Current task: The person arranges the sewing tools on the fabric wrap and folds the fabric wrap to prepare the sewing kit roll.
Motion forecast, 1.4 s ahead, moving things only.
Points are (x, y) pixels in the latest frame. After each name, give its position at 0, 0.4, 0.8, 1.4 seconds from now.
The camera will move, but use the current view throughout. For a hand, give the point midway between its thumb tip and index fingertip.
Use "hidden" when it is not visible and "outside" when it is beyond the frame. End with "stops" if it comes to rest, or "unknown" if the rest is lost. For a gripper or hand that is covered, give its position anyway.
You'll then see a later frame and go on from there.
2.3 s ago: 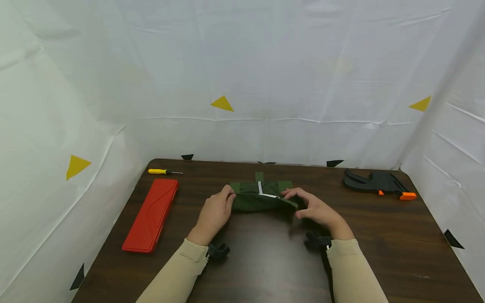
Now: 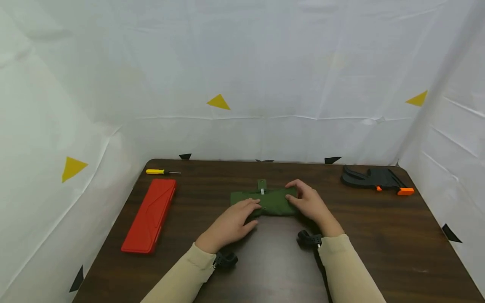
green fabric sewing wrap: (264, 202) (264, 203) (263, 211) (261, 212)
right hand: (286, 190) (276, 188) (268, 197) (265, 192)

